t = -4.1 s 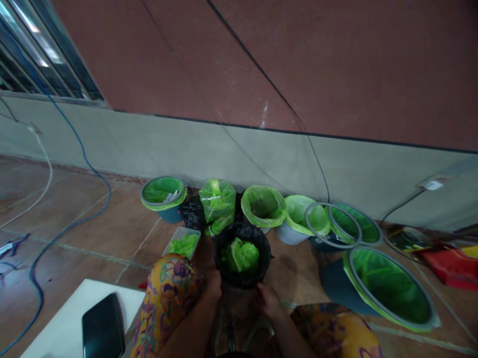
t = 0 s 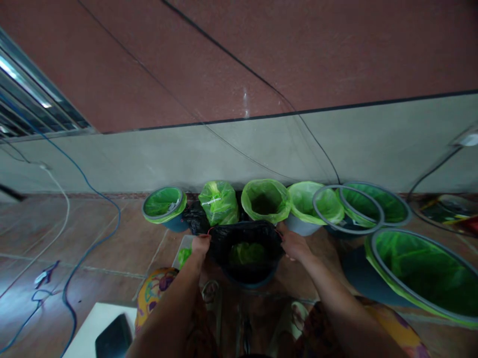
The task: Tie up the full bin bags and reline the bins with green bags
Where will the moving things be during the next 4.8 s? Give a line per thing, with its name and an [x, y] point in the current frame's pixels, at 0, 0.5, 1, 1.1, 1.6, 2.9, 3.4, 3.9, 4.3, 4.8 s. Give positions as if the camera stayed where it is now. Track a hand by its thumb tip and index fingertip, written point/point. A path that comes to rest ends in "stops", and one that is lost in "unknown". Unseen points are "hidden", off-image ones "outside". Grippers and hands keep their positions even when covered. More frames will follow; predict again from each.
black bin bag with red drawstring: [246, 251] [247, 251] [246, 253] [244, 254] [245, 254] [245, 260] stops
left hand: [211, 237]/[212, 237] [226, 225]/[228, 230] [237, 222]/[241, 228] [241, 223]/[247, 226] [243, 231]/[251, 229] [257, 247]/[264, 246] [256, 239]/[255, 249] [246, 239]/[251, 239] [245, 241]/[250, 238] [244, 237]/[246, 239]
right hand: [279, 243]/[278, 241] [261, 223]/[259, 227] [247, 228]/[247, 222] [240, 236]/[240, 224] [247, 219]/[249, 227] [245, 222]/[243, 222] [244, 221]/[243, 217] [252, 244]/[254, 252] [250, 238]/[245, 240] [247, 239]/[244, 239]

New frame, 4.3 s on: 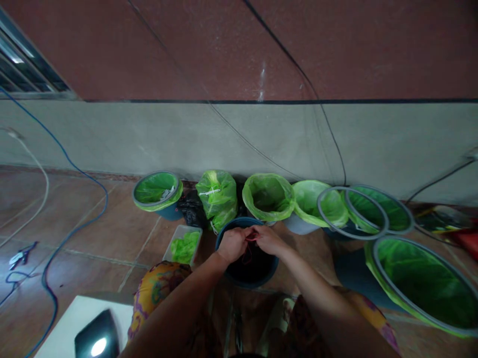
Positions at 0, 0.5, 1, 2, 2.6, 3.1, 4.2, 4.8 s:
left hand: [246, 240]/[252, 237] [247, 235]/[247, 238] [242, 236]/[242, 243] [242, 221]/[242, 230] [253, 236]/[253, 241] [251, 235]/[252, 237] [247, 235]/[252, 235] [248, 237]/[251, 240]
right hand: [253, 237]/[247, 239] [249, 238]/[246, 238] [264, 225]/[262, 229] [257, 223]/[255, 225] [263, 212]/[256, 217] [256, 238]/[250, 239] stops

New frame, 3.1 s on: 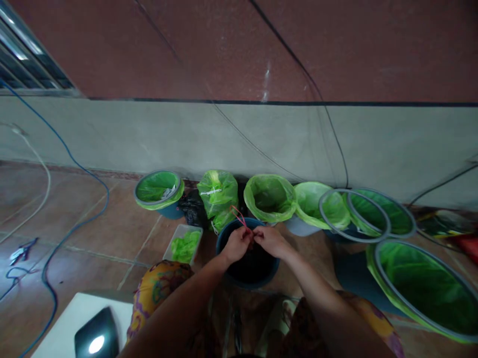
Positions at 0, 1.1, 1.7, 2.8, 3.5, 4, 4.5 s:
black bin bag with red drawstring: [249, 262] [249, 263] [248, 263] [247, 258] [180, 196] [189, 194] [199, 200]
left hand: [252, 235]/[253, 238] [248, 236]/[253, 235] [249, 237]/[252, 241] [251, 242]/[252, 246] [190, 165]/[195, 164] [201, 206]/[199, 194] [203, 203]/[200, 194]
right hand: [257, 238]/[251, 240] [255, 237]/[250, 242] [255, 238]/[253, 243] [252, 263]/[252, 232] unknown

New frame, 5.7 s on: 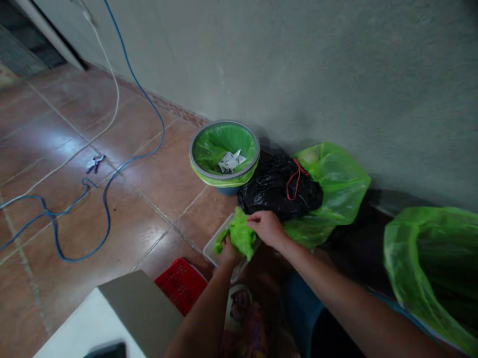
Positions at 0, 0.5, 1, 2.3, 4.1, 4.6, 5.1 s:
green plastic bin liner: [241, 233] [353, 218] hidden hidden outside hidden hidden
right hand: [249, 224]/[246, 223] outside unknown

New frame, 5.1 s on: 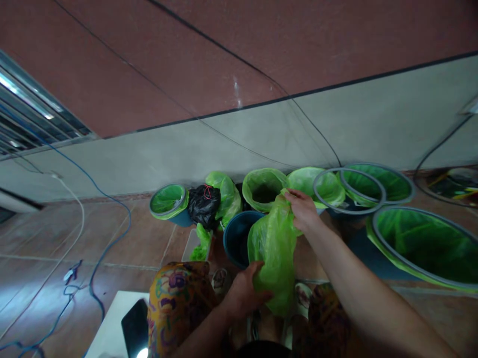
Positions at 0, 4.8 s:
green plastic bin liner: [274, 254] [248, 239]
right hand: [281, 191]/[284, 190] [283, 233]/[282, 234]

